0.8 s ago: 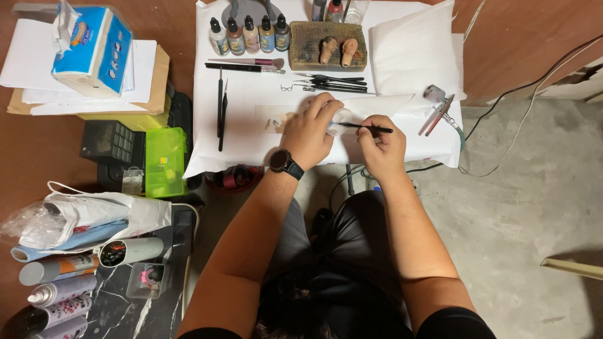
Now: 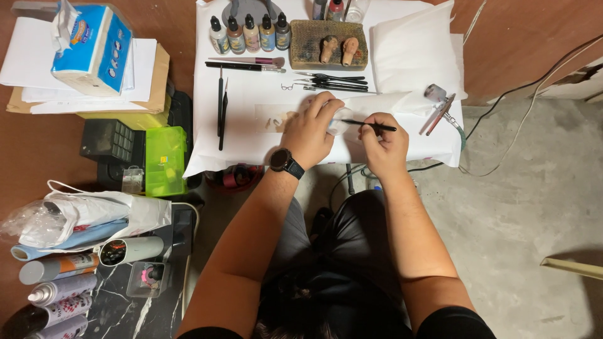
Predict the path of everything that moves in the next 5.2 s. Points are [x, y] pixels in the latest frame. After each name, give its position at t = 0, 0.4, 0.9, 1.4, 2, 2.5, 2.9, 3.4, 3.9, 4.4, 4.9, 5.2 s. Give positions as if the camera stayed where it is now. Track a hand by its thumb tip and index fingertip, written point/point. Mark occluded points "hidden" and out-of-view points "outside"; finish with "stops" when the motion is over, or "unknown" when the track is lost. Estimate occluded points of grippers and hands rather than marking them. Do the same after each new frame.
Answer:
black fine-tip paintbrush: [367, 124] [377, 120] [365, 124] [362, 116] [357, 117] [357, 118] [364, 117] [361, 119] [388, 123] [390, 142] stops
right hand: [365, 125]/[363, 126] [381, 122]/[380, 120] [366, 124]/[364, 125] [364, 113]/[365, 118] [359, 113]/[361, 118] [360, 114]/[360, 119] [367, 113]/[365, 118] [369, 115]/[367, 118] [395, 120]/[391, 123] [393, 142]/[392, 142] [396, 146]/[394, 151] [396, 148]/[393, 151]

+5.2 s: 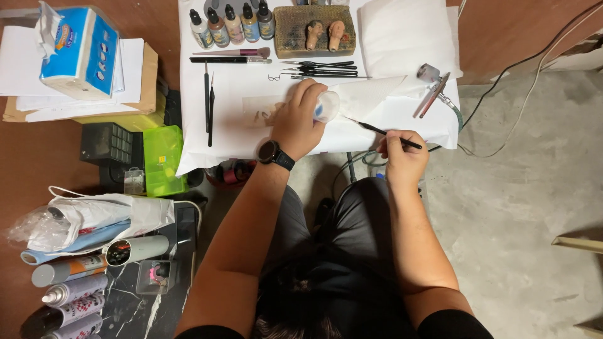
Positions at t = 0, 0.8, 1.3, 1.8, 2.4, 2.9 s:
left hand: [316, 117]/[325, 88] [317, 116]/[326, 88] [317, 116]/[326, 88] [316, 116]/[326, 88] [316, 116]/[326, 88] [332, 124]/[331, 89]
right hand: [391, 134]/[388, 137] [389, 142]/[385, 136] [397, 144]/[392, 140] [394, 140]/[391, 134] [387, 138]/[384, 133] [387, 144]/[380, 135]

